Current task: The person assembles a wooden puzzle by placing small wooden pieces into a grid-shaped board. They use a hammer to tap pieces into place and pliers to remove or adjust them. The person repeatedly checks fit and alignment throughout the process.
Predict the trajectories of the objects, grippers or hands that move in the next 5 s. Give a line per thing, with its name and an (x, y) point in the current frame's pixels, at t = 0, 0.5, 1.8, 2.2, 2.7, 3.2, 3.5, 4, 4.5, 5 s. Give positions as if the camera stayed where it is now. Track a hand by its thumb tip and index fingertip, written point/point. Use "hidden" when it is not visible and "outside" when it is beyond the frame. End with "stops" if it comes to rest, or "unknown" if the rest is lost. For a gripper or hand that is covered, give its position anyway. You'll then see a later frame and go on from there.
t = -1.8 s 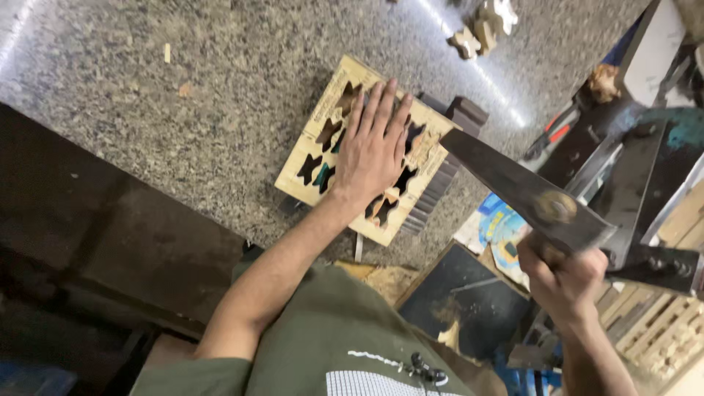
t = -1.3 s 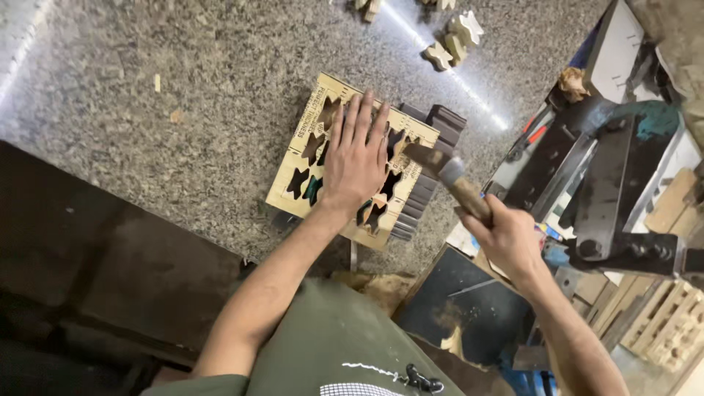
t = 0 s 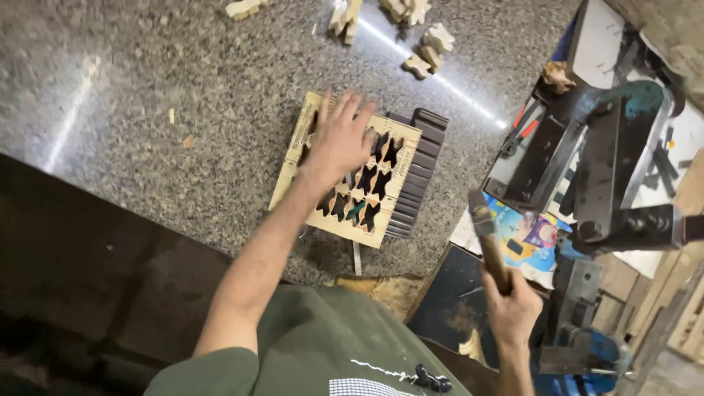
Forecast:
square wooden board with cutouts: (345, 169) (284, 129) (238, 93) (228, 80) (214, 91) (215, 84) (212, 96) (212, 92) (211, 90) (206, 85)
hammer with wooden handle: (491, 251) (427, 244) (428, 278) stops
butterfly-shaped wooden piece with metal rim: hidden (406, 137) (311, 154) (297, 146) (271, 156) (202, 115) (179, 88) (168, 56) (161, 15) outside
left hand: (374, 132)/(372, 103) (209, 126)/(233, 95) (167, 126)/(169, 91) (179, 111)/(161, 70) (152, 97)/(112, 46) (148, 82)/(131, 31) (149, 82)/(140, 26) (150, 79)/(140, 27) (133, 56)/(137, 29) (129, 50)/(134, 22)
right hand: (483, 271)/(499, 271) (446, 256)/(463, 251) (322, 181)/(334, 159) (314, 170)/(309, 154) (294, 165)/(279, 151) (246, 158)/(239, 145) (226, 144)/(221, 132) (189, 119)/(209, 103) (193, 95)/(210, 76) (176, 74)/(185, 51)

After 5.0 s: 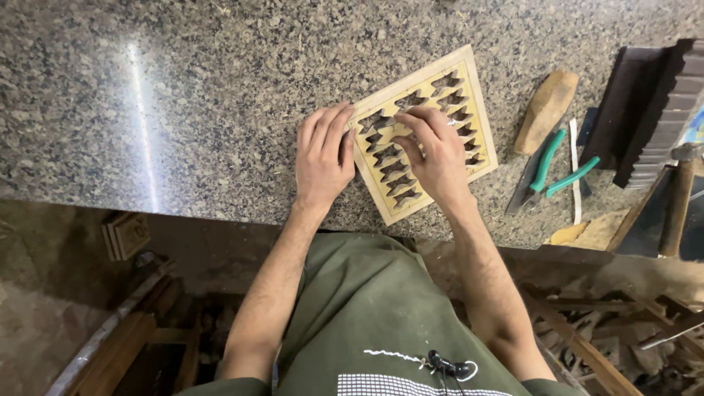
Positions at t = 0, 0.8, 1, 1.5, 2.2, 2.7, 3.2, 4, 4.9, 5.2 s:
square wooden board with cutouts: (424, 134) (417, 134) (415, 135) (414, 134) (411, 133) (413, 132) (437, 141) (441, 137) stops
tapered wooden mallet block: (546, 112) (546, 112) (546, 112) (546, 112) (546, 112) (546, 112) (546, 112) (432, 148) (443, 114) (454, 122)
butterfly-shaped wooden piece with metal rim: (400, 131) (377, 145) (384, 144) (357, 125) (349, 125) (351, 125) (394, 131) (408, 129) (400, 124) (400, 125)
left hand: (351, 132)/(349, 106) (353, 132)/(346, 106) (351, 132)/(345, 106) (349, 133)/(344, 106) (348, 130)/(345, 105) (347, 129)/(345, 107) (380, 150)/(369, 114) (379, 138)/(374, 123) (373, 141)/(374, 120) (379, 139)/(378, 121)
right hand: (397, 138)/(401, 116) (391, 156)/(394, 132) (393, 155)/(397, 137) (378, 133)/(373, 111) (383, 132)/(366, 111) (387, 131)/(367, 108) (489, 120)/(528, 95) (419, 173)/(448, 141) (434, 159)/(440, 134) (442, 155)/(446, 137)

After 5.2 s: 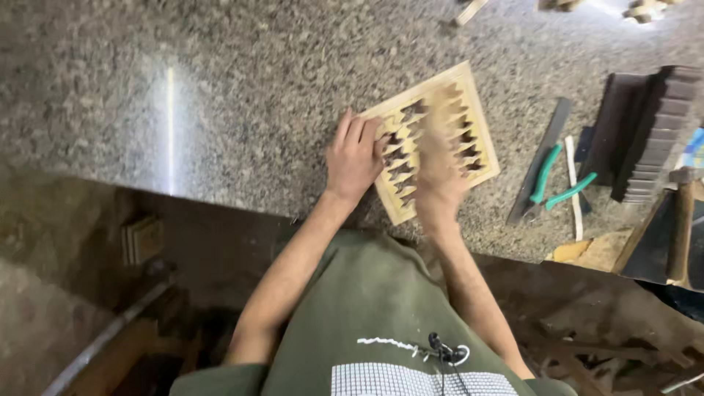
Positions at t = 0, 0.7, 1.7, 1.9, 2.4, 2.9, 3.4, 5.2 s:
tapered wooden mallet block: (438, 130) (418, 135) (462, 119) (409, 127) (404, 137) (390, 132) (423, 128) (388, 136)
butterfly-shaped wooden piece with metal rim: (388, 125) (386, 137) (387, 132) (382, 135) (367, 141) stops
left hand: (373, 146)/(372, 129) (381, 144)/(376, 126) (382, 141)/(368, 112) (377, 140)/(368, 112) (363, 163)/(345, 133) (363, 159)/(343, 129) (361, 162)/(343, 133) (361, 157)/(345, 125)
right hand: (429, 159)/(431, 143) (413, 162)/(433, 135) (437, 155)/(460, 129) (418, 165)/(423, 131) (403, 183)/(404, 161) (388, 172)/(393, 136) (411, 149)/(425, 122) (406, 166)/(402, 135)

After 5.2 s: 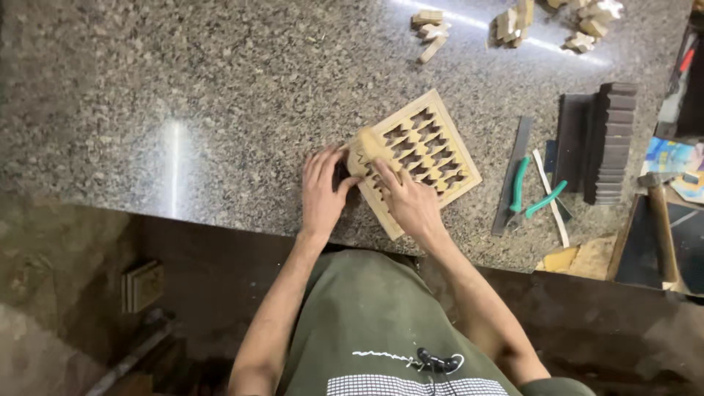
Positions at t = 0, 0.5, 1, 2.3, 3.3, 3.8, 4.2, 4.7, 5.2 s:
square wooden board with cutouts: (412, 163) (395, 176) (389, 178) (399, 166) stops
hammer with wooden handle: (661, 225) (661, 225) (690, 240) (401, 201) (404, 205) (392, 195) (398, 198) (382, 196) (392, 192)
tapered wooden mallet block: (377, 157) (485, 150) (487, 143) stops
left hand: (354, 178)/(338, 150) (348, 170)/(340, 152) (342, 170)/(326, 149) (361, 179)/(342, 135) stops
right hand: (395, 182)/(390, 154) (502, 165)/(502, 156) (669, 258)/(683, 263) (404, 235)/(419, 204) (403, 234)/(420, 204) (399, 231)/(415, 200) (401, 234)/(416, 204) (395, 232)/(403, 199) (397, 231)/(409, 197)

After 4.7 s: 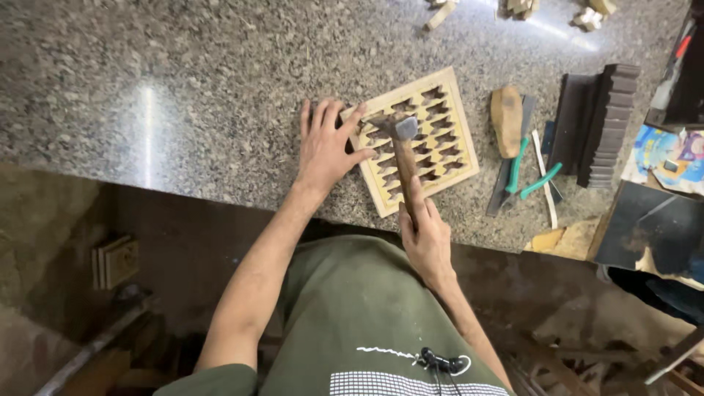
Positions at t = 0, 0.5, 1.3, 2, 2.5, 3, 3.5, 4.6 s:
square wooden board with cutouts: (411, 141) (414, 137) (415, 140) (413, 139) (415, 130) (417, 115) (438, 108) (444, 105)
hammer with wooden handle: (407, 172) (417, 167) (452, 169) (422, 154) (478, 162) (502, 222) (494, 237) (512, 226)
left hand: (373, 153)/(362, 104) (372, 154)/(360, 103) (374, 156)/(363, 104) (374, 154)/(352, 97) (373, 154)/(346, 107) (394, 193)/(397, 154) (415, 162)/(423, 123) (424, 161)/(427, 121)
right hand: (407, 211)/(421, 177) (409, 210)/(426, 174) (429, 201)/(454, 172) (419, 194)/(433, 159) (462, 208)/(489, 176) (480, 253)/(513, 231) (480, 264)/(504, 241) (496, 255)/(519, 234)

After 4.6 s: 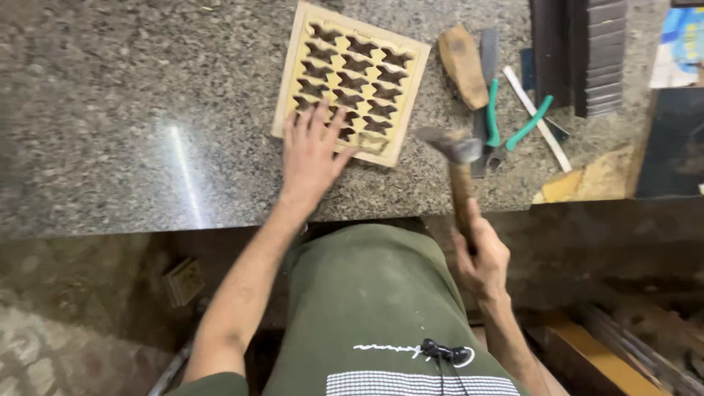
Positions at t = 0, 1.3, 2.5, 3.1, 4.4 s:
square wooden board with cutouts: (352, 85) (325, 104) (322, 99) (343, 131) (286, 91)
hammer with wooden handle: (463, 192) (414, 166) (660, 145) (692, 132) (588, 106)
left hand: (355, 149)/(339, 108) (359, 162)/(341, 121) (358, 156)/(344, 140) (262, 126)/(287, 119) (339, 139)/(325, 110)
right hand: (455, 228)/(470, 200) (420, 211)/(428, 173) (631, 192)/(668, 173) (673, 133)/(677, 117) (489, 120)/(507, 110)

